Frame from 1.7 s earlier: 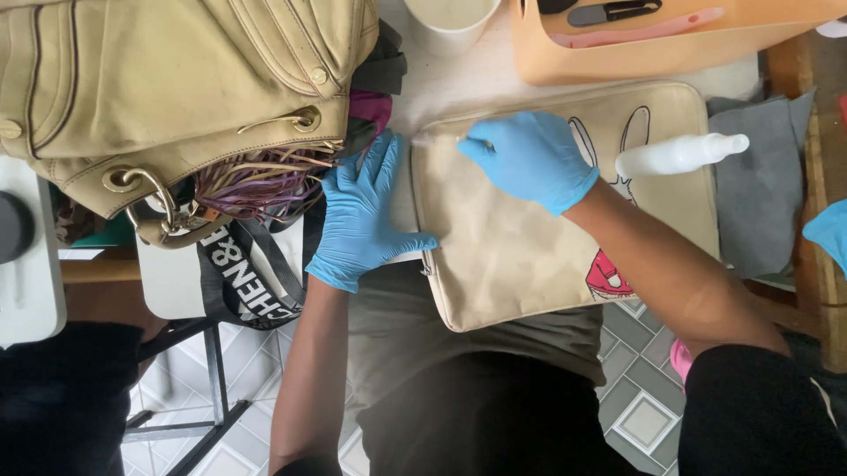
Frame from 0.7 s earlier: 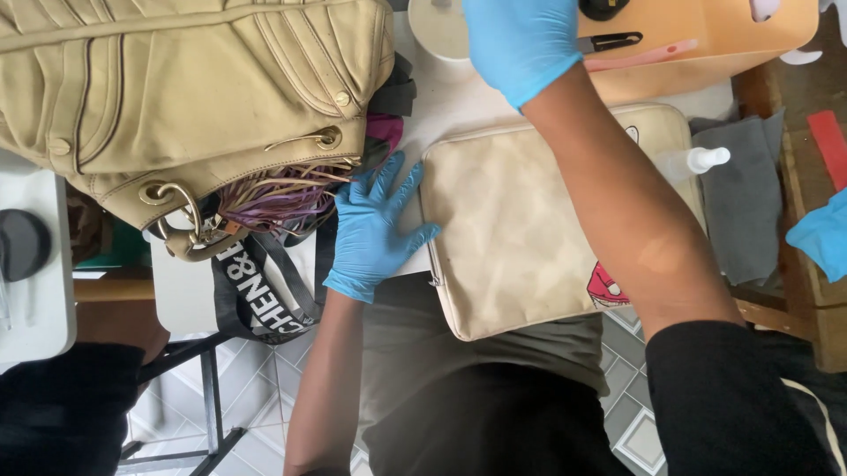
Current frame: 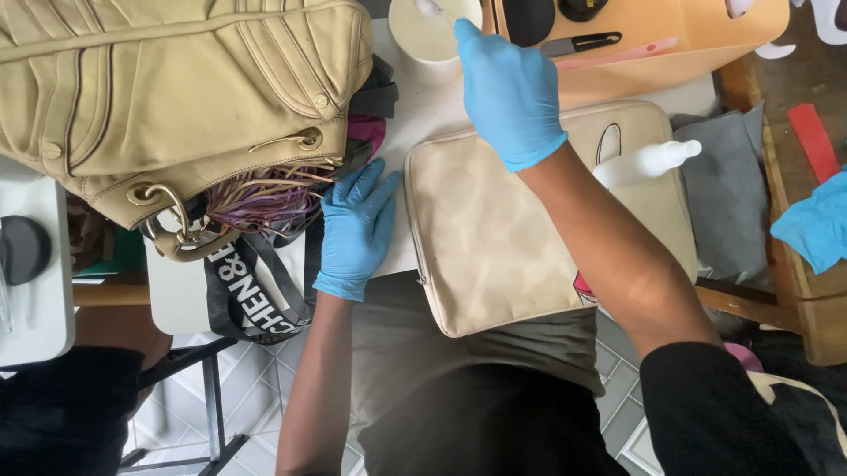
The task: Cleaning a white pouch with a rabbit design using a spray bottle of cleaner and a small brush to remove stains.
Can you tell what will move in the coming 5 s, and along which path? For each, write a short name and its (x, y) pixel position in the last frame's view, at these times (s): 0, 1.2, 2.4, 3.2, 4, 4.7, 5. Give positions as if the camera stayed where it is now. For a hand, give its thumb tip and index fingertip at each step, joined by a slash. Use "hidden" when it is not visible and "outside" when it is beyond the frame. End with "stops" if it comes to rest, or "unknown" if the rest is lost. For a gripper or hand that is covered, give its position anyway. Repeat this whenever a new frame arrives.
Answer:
small clear toothbrush: (443, 20) (448, 243) (441, 223) (434, 202) (438, 204) (442, 187) (442, 182)
left hand: (389, 201)/(397, 176) (401, 213)/(418, 181) (432, 280)/(402, 163) (436, 282)/(397, 158) (437, 284)/(400, 158) stops
right hand: (503, 77)/(475, 44) (482, 234)/(461, 240) (473, 221)/(455, 221) (463, 198)/(450, 202) (467, 209)/(452, 207) (473, 197)/(460, 191) (466, 188)/(451, 183)

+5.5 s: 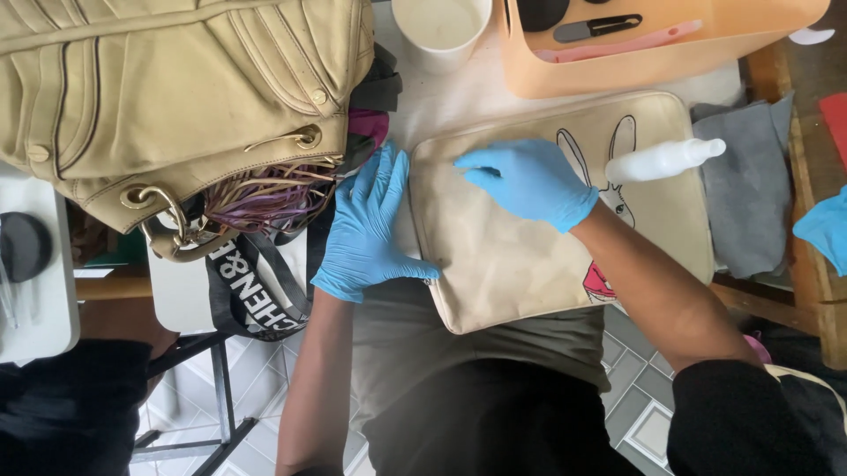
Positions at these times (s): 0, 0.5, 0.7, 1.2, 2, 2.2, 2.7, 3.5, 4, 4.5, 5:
small clear toothbrush: (447, 165) (446, 153) (450, 171) (450, 164) (446, 169) (445, 189) (454, 240) (457, 248) (464, 268) (467, 262) (455, 249)
left hand: (435, 281)/(403, 156) (435, 280)/(401, 155) (436, 279)/(401, 155) (436, 281)/(399, 153) (434, 277)/(402, 153) (436, 280)/(405, 155) (442, 265)/(419, 161) (418, 228)/(422, 173) (417, 229)/(422, 173) (411, 232)/(420, 171) (411, 228)/(407, 158)
right hand: (469, 174)/(459, 167) (473, 162)/(472, 160) (469, 175)/(465, 175) (470, 163)/(472, 170) (469, 167)/(473, 177) (466, 184)/(467, 192) (482, 230)/(498, 239) (490, 242)/(491, 248) (496, 257)/(503, 269) (498, 252)/(500, 260) (486, 239)/(489, 245)

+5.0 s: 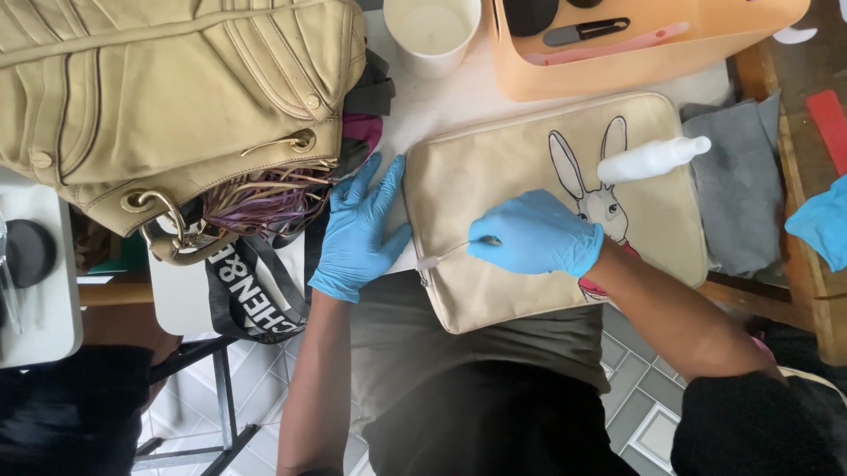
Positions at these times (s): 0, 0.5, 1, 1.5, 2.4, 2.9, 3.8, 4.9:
small clear toothbrush: (450, 251) (449, 234) (442, 184) (449, 154) (508, 185) (512, 183) (481, 184) (480, 182)
left hand: (407, 232)/(401, 162) (406, 228)/(402, 164) (405, 228)/(396, 160) (407, 227)/(392, 155) (443, 233)/(437, 192) (418, 188)/(419, 193) (446, 195)/(452, 189) (450, 195)/(458, 185)
right hand: (481, 241)/(484, 247) (480, 220)/(500, 233) (467, 176)/(468, 185) (477, 158)/(481, 168) (526, 197)/(525, 213) (526, 194)/(528, 212) (498, 202)/(496, 196) (505, 201)/(508, 200)

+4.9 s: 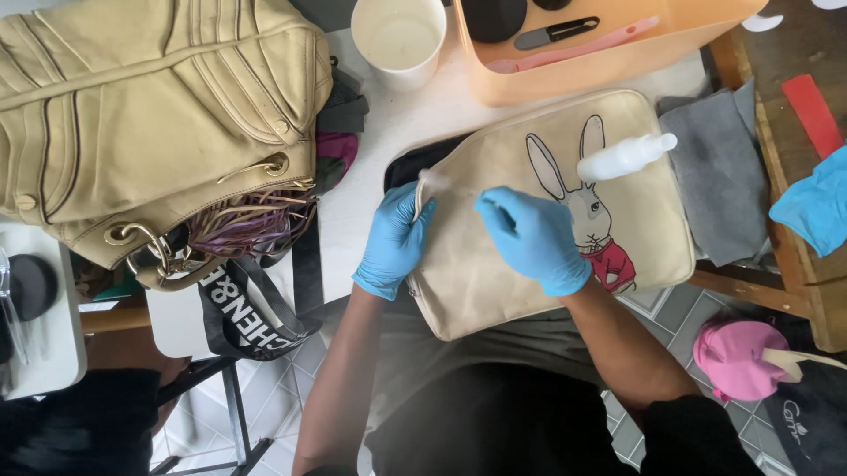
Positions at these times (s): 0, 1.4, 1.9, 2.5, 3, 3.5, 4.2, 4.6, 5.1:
small clear toothbrush: (458, 189) (480, 172) (466, 194) (467, 197) (494, 170) (469, 188) (449, 225) (455, 207) (505, 160)
right hand: (484, 206)/(487, 205) (502, 196)/(506, 198) (489, 213)/(490, 216) (490, 209)/(489, 215) (515, 193)/(515, 197) (492, 206)/(494, 209) (483, 228)/(483, 226) (485, 217)/(484, 214) (525, 186)/(531, 196)

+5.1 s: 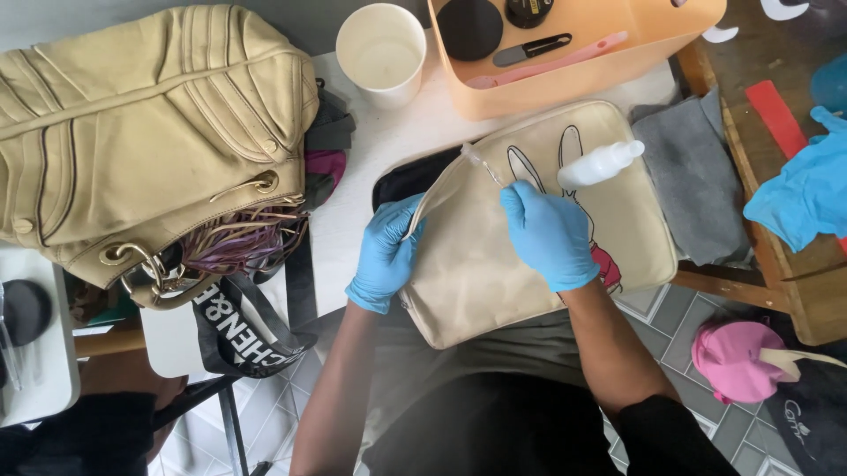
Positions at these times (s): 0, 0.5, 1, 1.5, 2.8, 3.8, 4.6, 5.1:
small clear toothbrush: (490, 171) (497, 169) (492, 176) (515, 157) (482, 179) (465, 193) (439, 223) (439, 208)
left hand: (420, 218)/(432, 198) (421, 218)/(433, 198) (420, 217)/(432, 197) (420, 217)/(432, 199) (413, 218)/(418, 202) (417, 219)/(420, 225) stops
right hand: (510, 195)/(517, 205) (517, 188)/(525, 199) (511, 195)/(519, 204) (531, 180)/(544, 196) (498, 198)/(512, 205) (487, 211)/(497, 222) (465, 229)/(477, 241) (470, 225)/(479, 234)

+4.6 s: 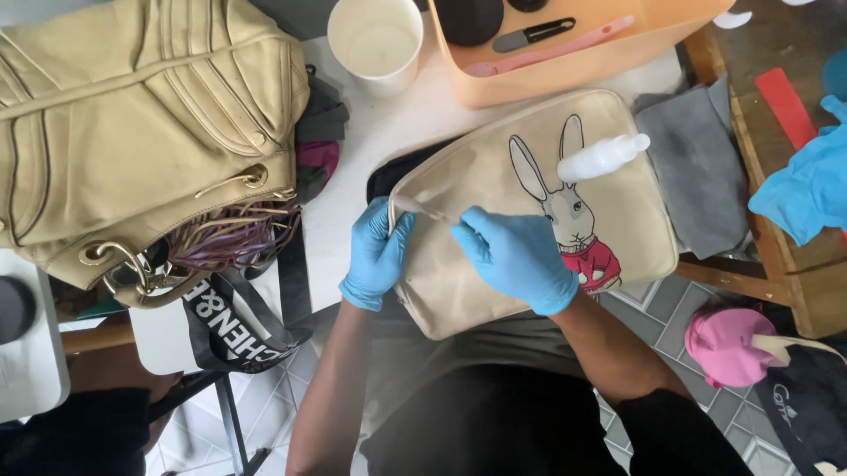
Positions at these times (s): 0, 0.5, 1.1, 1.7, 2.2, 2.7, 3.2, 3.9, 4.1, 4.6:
small clear toothbrush: (437, 217) (436, 202) (430, 226) (451, 200) (447, 204) (461, 193) (488, 194) (510, 195) (510, 197) (490, 185)
cream pouch with rabbit design: (532, 214) (531, 215) (531, 216) (531, 214) (534, 217) (535, 216) (525, 215) (518, 202) stops
left hand: (408, 214)/(416, 217) (409, 217)/(414, 221) (408, 215)/(414, 222) (408, 215)/(418, 201) (409, 215)/(418, 200) (413, 217)/(422, 201) (416, 198)/(413, 155) (398, 213)/(423, 161) (398, 213)/(424, 158) (358, 138)/(426, 134)
right hand: (464, 223)/(476, 236) (469, 220)/(478, 228) (466, 241)/(475, 252) (474, 223)/(481, 237) (479, 223)/(483, 234) (489, 210)/(496, 221) (511, 208)/(514, 215) (521, 206)/(517, 206) (520, 209)/(517, 212) (514, 198)/(499, 178)

